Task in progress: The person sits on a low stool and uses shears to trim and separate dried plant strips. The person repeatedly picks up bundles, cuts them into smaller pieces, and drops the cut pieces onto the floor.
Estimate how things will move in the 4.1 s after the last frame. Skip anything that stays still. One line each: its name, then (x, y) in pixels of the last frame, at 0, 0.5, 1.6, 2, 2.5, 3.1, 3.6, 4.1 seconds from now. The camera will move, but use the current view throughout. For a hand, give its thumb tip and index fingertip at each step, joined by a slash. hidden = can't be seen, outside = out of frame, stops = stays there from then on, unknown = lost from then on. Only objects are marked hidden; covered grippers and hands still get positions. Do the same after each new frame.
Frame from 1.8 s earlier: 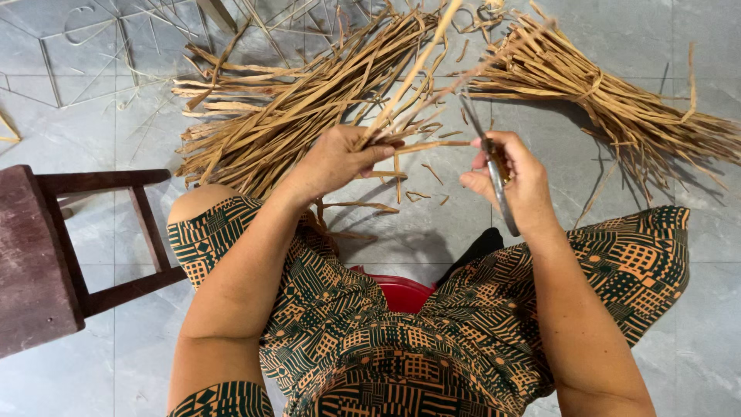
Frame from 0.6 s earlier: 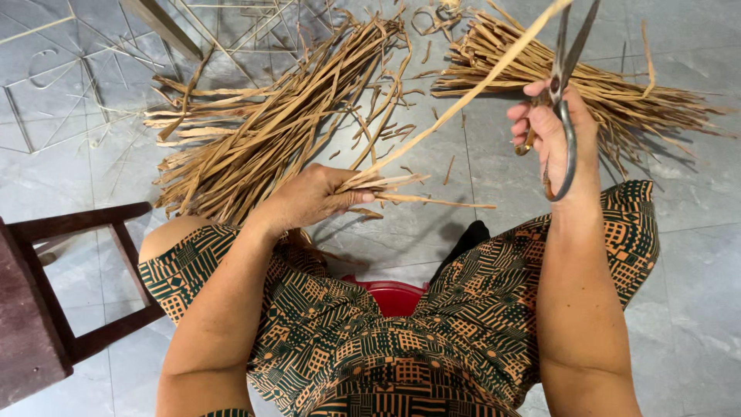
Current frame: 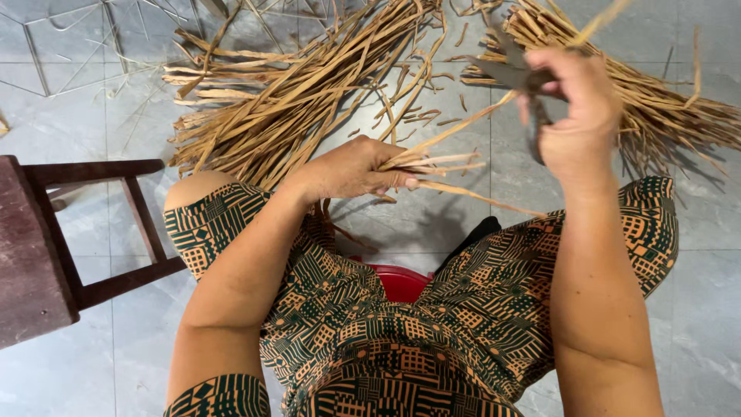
metal shears: (530, 83) (722, 69) (419, 133) (394, 95) (436, 105) (530, 69) (497, 81) (497, 82)
small bunch of dried plant strips: (388, 166) (294, 77) (332, 92) (368, 93) (415, 107) (365, 87) (335, 74) (332, 76)
left hand: (410, 188)/(421, 171) (326, 88)/(333, 69) (305, 13)/(304, 33) (368, 22)/(381, 40) (388, 38)/outside (366, 39)/(379, 43) (283, 11)/(300, 32) (259, 6)/(282, 31)
right hand: (530, 95)/(540, 68) (694, 47)/(723, 27) (421, 153)/(424, 131) (372, 158)/(398, 80) (399, 123)/(411, 73) (494, 67)/(519, 46) (472, 84)/(476, 83) (476, 83)/(479, 84)

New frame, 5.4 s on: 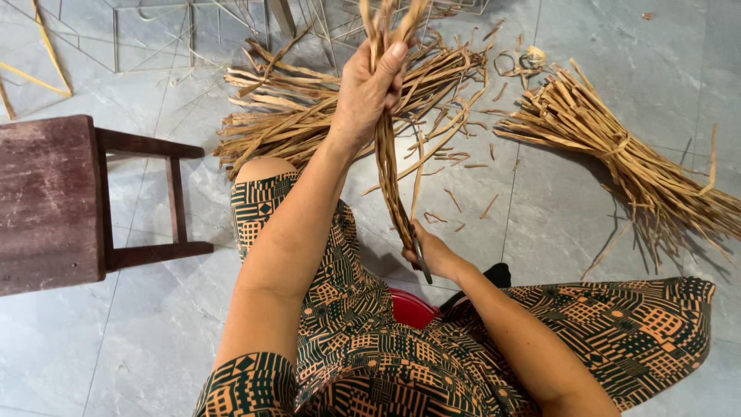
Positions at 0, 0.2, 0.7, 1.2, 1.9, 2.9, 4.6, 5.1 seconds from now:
metal shears: (419, 253) (418, 251) (441, 222) (509, 164) (542, 158) (449, 188) outside (721, 299)
small bunch of dried plant strips: (383, 122) (384, 123) (365, 119) (391, 110) (417, 118) (439, 145) (544, 241) (538, 242)
left hand: (397, 47)/(406, 49) (397, 46)/(414, 53) (358, 24)/(393, 32) (411, 83)/(429, 94) (438, 115)/(440, 127) (459, 102)/(452, 80) (483, 250)/(498, 231) (452, 193)/(460, 178)
right hand: (404, 249)/(404, 237) (408, 239)/(406, 243) (421, 242)/(430, 207) (487, 178)/(490, 157) (510, 164)/(523, 150) (420, 192)/(436, 170) outside unknown

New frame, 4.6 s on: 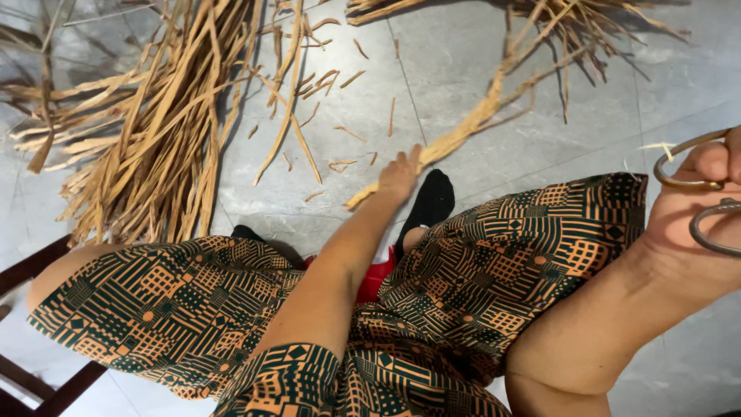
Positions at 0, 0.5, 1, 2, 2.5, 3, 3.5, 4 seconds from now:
metal shears: (709, 185) (638, 137) (582, 98) (572, 99) (564, 96) (577, 99) (567, 93) (561, 86)
small bunch of dried plant strips: (469, 125) (447, 146) stops
small bunch of dried plant strips: hidden hidden hidden hidden (157, 167) (267, 155) (251, 143) (153, 140)
left hand: (410, 173)/(415, 144) (340, 139)/(337, 119) (181, 158)/(135, 122) (145, 167)/(110, 152) (167, 153)/(146, 139) (275, 183)/(246, 161) (260, 159)/(248, 144) (171, 130)/(148, 94)

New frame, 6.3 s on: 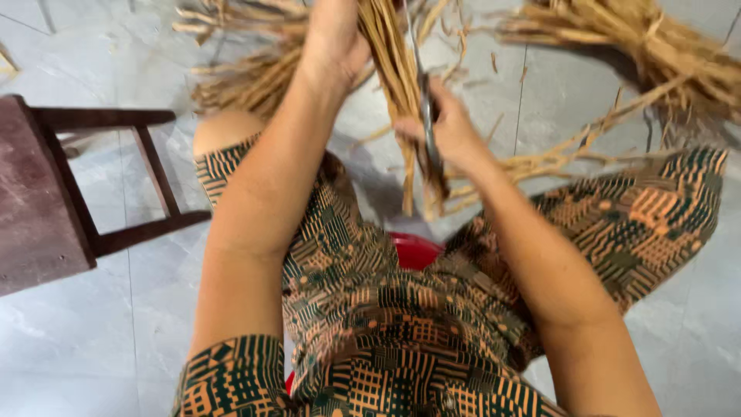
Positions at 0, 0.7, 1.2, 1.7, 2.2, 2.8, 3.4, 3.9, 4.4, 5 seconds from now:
metal shears: (426, 104) (427, 142) (573, 46) (564, 49) (554, 58) (583, 78) (565, 51) (554, 65) (669, 54) (655, 57)
small bunch of dried plant strips: (391, 64) outside (383, 18) (393, 39) (393, 45) (404, 44) (418, 52) (403, 50) (376, 54) (375, 72)
left hand: outside outside outside (434, 38)/(422, 54) (436, 51)/(446, 31) (420, 8)/(461, 35) (441, 51)/(449, 65) (430, 50)/(436, 65) (398, 61)/(412, 61) (400, 83)/(412, 79)
right hand: (399, 130)/(408, 96) (410, 166)/(421, 143) (531, 100)/(570, 23) (521, 95)/(550, 34) (513, 96)/(541, 49) (527, 104)/(564, 49) (520, 98)/(558, 42) (515, 105)/(547, 59) (603, 77)/(639, 48) (605, 72)/(631, 51)

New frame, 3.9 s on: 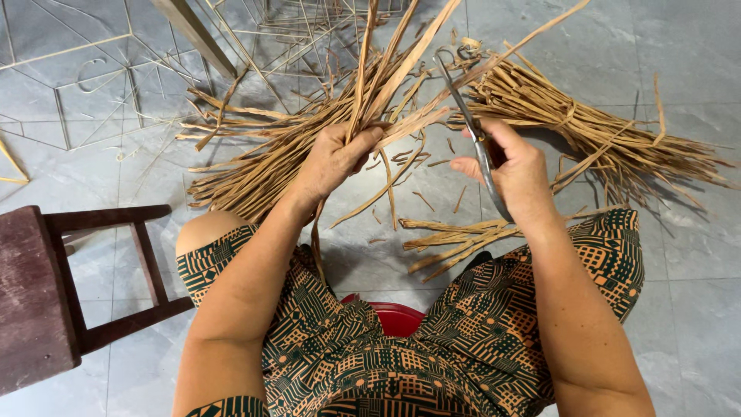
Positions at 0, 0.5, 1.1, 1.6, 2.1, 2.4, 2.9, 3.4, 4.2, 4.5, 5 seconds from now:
metal shears: (476, 134) (556, 120) (547, 123) (553, 132) (525, 135) (526, 136) (526, 136) (539, 132) (518, 141) (534, 126) (532, 130)
small bunch of dried plant strips: (357, 133) (335, 138) (337, 152) (337, 148) (344, 154) (342, 153) (342, 152) (338, 151) (351, 163) (356, 160) (360, 163)
left hand: (377, 132)/(385, 142) (354, 142)/(366, 140) (357, 158)/(368, 153) (351, 160)/(364, 145) (362, 161)/(366, 156) (360, 156)/(362, 162) (357, 156)/(361, 159) (358, 155)/(360, 155) (372, 167)/(372, 160) stops
right hand: (452, 166)/(470, 130) (514, 140)/(536, 117) (513, 137)/(530, 119) (515, 149)/(531, 125) (496, 157)/(511, 137) (497, 160)/(513, 138) (495, 161)/(515, 141) (504, 157)/(520, 134) (493, 159)/(510, 143) (502, 153)/(520, 122) (498, 150)/(520, 130)

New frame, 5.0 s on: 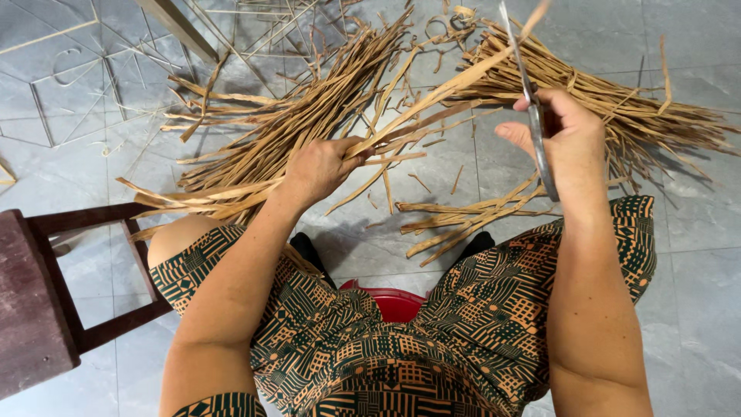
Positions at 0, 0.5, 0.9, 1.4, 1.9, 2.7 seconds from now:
metal shears: (533, 107) (527, 95) (407, 128) (472, 135) (504, 97) (482, 116)
small bunch of dried plant strips: (353, 148) (349, 115) (383, 114) (445, 131) (391, 138) (361, 135)
left hand: (370, 155)/(364, 146) (362, 101)/(380, 115) (386, 64)/(391, 80) (423, 183)/(423, 136) (406, 151)/(409, 146) (387, 145)/(385, 139)
right hand: (497, 130)/(520, 107) (484, 114)/(501, 92) (380, 170)/(401, 131) (433, 133)/(439, 103) (476, 108)/(481, 101) (456, 139)/(469, 115)

